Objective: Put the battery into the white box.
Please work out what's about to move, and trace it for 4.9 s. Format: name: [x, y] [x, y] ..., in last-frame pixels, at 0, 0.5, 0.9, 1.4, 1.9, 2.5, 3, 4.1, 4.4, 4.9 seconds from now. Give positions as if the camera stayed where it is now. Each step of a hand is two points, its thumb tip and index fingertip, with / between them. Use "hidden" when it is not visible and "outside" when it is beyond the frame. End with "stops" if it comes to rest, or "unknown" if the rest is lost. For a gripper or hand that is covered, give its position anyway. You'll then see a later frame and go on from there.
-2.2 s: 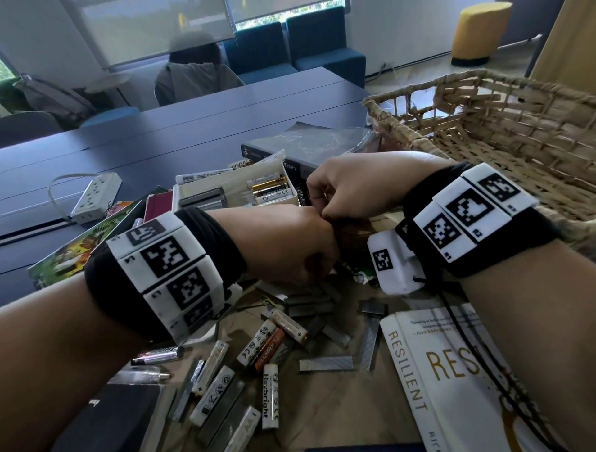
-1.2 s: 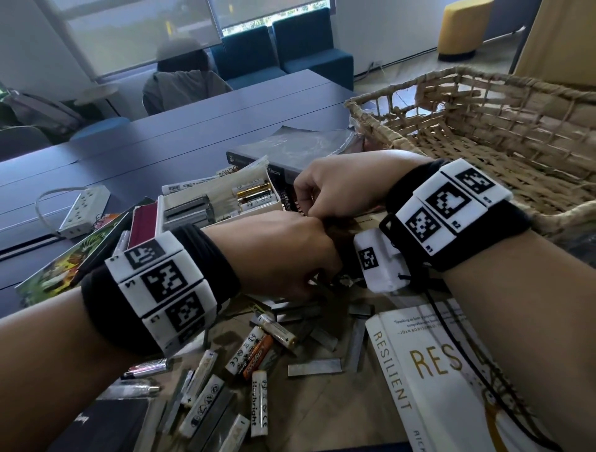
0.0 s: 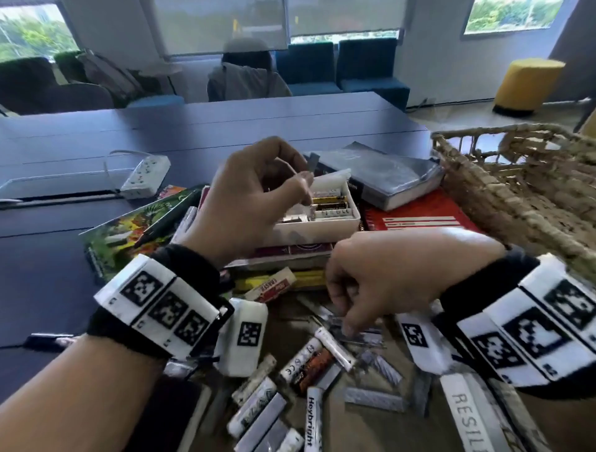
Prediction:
strip of staples: [294, 175] [276, 163] [265, 156] [269, 163] [270, 159] [252, 196] [252, 201] [266, 204] stops
strip of staples: hidden hidden hidden [288, 322] [290, 318] [278, 182] [258, 187] [258, 193] [260, 198] [260, 198]
left hand: [308, 179]/[303, 180] [279, 169]/[280, 174] [273, 163]/[273, 168] [276, 166]/[277, 173] [272, 166]/[276, 168] [271, 192]/[270, 191] [245, 187]/[258, 192] [250, 186]/[264, 190] [267, 182]/[277, 179] [305, 218]/[309, 201]
right hand: [335, 334]/[345, 311] [335, 312]/[340, 309] [297, 274]/[306, 275] [292, 274]/[284, 268] [303, 321]/[309, 305] [293, 200]/[302, 196] [286, 203]/[281, 193] [310, 206]/[287, 212] [309, 212]/[300, 222] [307, 349]/[319, 329]

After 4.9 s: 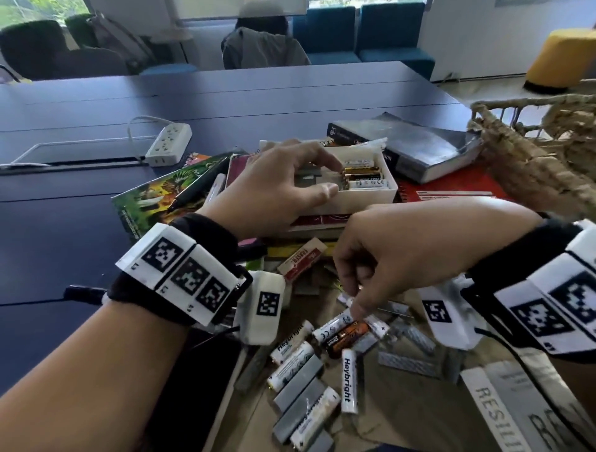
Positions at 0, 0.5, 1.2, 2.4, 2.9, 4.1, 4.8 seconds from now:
white AA battery: [372, 322] [358, 309] hidden hidden hidden [361, 182] [367, 182]
white AA battery: [332, 327] [332, 327] [332, 327] [332, 327] [317, 333] [329, 137] [341, 150]
left hand: [340, 186]/[344, 169] [343, 179]/[338, 179] [307, 93]/[310, 103] [356, 324]/[339, 308] [351, 331]/[345, 314] [337, 140]/[336, 135] [339, 140]/[322, 137]
right hand: [343, 314]/[353, 295] [353, 324]/[313, 278] [348, 296]/[329, 275] [364, 286]/[362, 271] [363, 265]/[365, 256] [372, 173]/[368, 177] [350, 159]/[351, 143]

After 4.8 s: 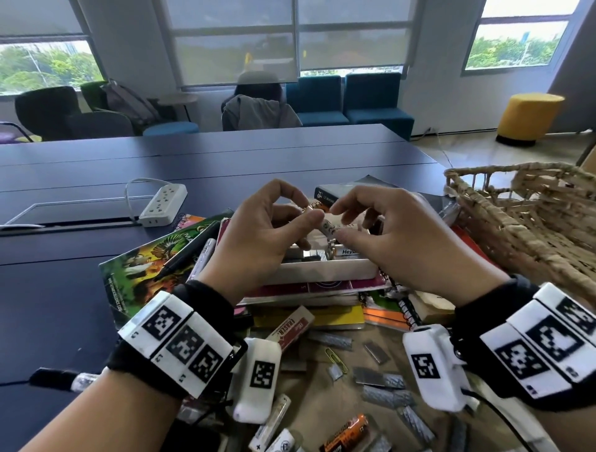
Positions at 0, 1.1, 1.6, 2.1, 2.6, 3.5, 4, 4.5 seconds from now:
white AA battery: [322, 225] [345, 235] stops
orange and black battery: [345, 435] [345, 435] [345, 435] [345, 435] [345, 435] [326, 357] [326, 336] [337, 290]
left hand: [320, 215]/[306, 210] [315, 234]/[317, 231] [316, 235]/[319, 233] [317, 236]/[320, 234] [312, 239]/[315, 235] [339, 218]/[338, 221] unknown
right hand: [332, 231]/[332, 216] [359, 228]/[334, 228] [361, 227]/[335, 227] [363, 228]/[337, 230] [315, 279]/[315, 280] [330, 373]/[334, 364] [336, 344]/[341, 340] [330, 316]/[330, 314]

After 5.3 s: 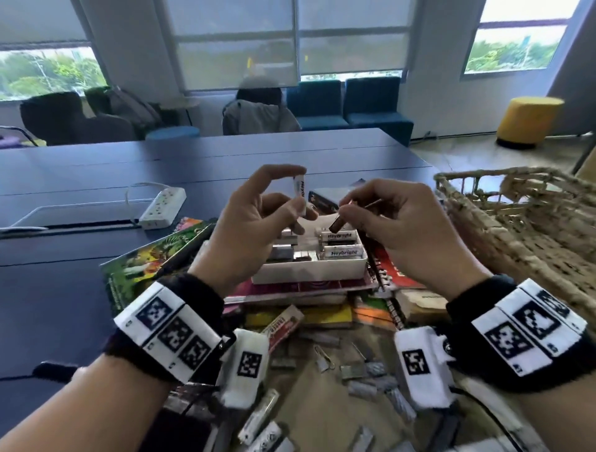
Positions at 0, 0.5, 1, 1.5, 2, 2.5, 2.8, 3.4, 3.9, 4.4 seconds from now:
orange and black battery: [342, 219] [333, 237] [337, 240] [341, 242] stops
white AA battery: [300, 193] [302, 203] [314, 219] [336, 221] [337, 227] [336, 228] [336, 229] [332, 232] stops
slim white AAA battery: [258, 417] [258, 417] [258, 417] [258, 417] [258, 417] [258, 417] [258, 417] [258, 417] [258, 417] [280, 407]
left hand: [303, 201]/[305, 174] [315, 214]/[304, 192] [316, 220]/[314, 213] [311, 223]/[311, 206] [319, 237]/[326, 230] [305, 233]/[320, 200] [309, 237]/[323, 203] [310, 236]/[325, 243] [295, 275]/[295, 283] [297, 277]/[294, 285]
right hand: [343, 211]/[342, 208] [330, 235]/[327, 230] [325, 225]/[320, 200] [347, 217]/[344, 218] [355, 221]/[337, 222] [347, 223]/[335, 223] [346, 223]/[333, 224] [309, 261]/[328, 270] [268, 421]/[233, 386] [274, 407]/[272, 390]

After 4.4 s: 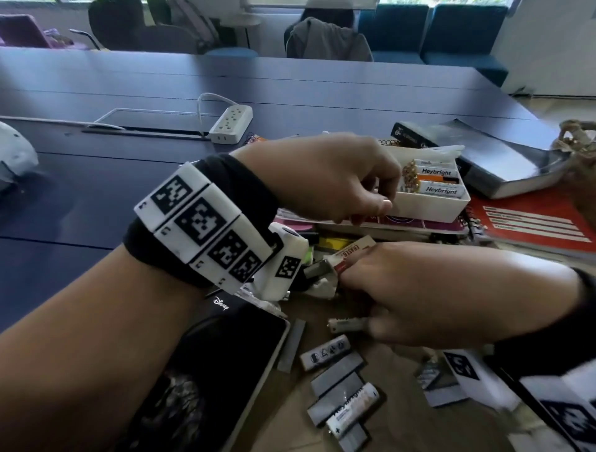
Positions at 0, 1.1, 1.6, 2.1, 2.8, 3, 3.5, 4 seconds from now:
slim white AAA battery: [350, 325] [399, 228] [445, 143] [453, 133] [455, 139] [454, 142] [451, 149] [451, 156]
white AA battery: [325, 352] [319, 340] [378, 255] [438, 170] [433, 193] [441, 192] [446, 191] [448, 191]
left hand: [392, 204]/[386, 212] [340, 344]/[332, 326] [438, 152]/[427, 159] [437, 166]/[435, 158] [423, 170]/[425, 165] [427, 185]/[427, 180] [440, 190]/[424, 183] [443, 187]/[404, 193]
right hand: [349, 322]/[347, 308] [397, 232]/[415, 223] [452, 146]/[465, 146] [466, 139]/[478, 141] [464, 143]/[477, 139] [464, 146]/[477, 139] [460, 151]/[471, 148] [462, 155]/[472, 153]

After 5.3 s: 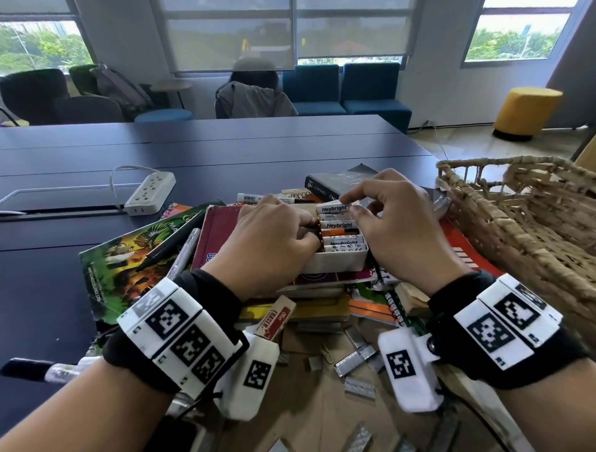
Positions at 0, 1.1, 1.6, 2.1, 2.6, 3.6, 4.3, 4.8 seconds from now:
strip of staples: [355, 361] [355, 361] [355, 361] [355, 361] [355, 361] [355, 361] [333, 317] [315, 282]
short strip of staples: hidden hidden hidden hidden hidden hidden [336, 211] [316, 221]
left hand: [315, 225]/[322, 218] [312, 222]/[325, 202] [316, 223]/[327, 203] [314, 207]/[326, 206] [332, 305]/[308, 315] [349, 365]/[336, 328] [364, 357]/[353, 340] [311, 271]/[316, 275]
right hand: [349, 204]/[337, 200] [349, 209]/[335, 204] [348, 210]/[335, 204] [315, 239]/[334, 249] [348, 347]/[358, 323] [353, 280]/[380, 278] [335, 223]/[349, 225] [317, 231]/[322, 232]

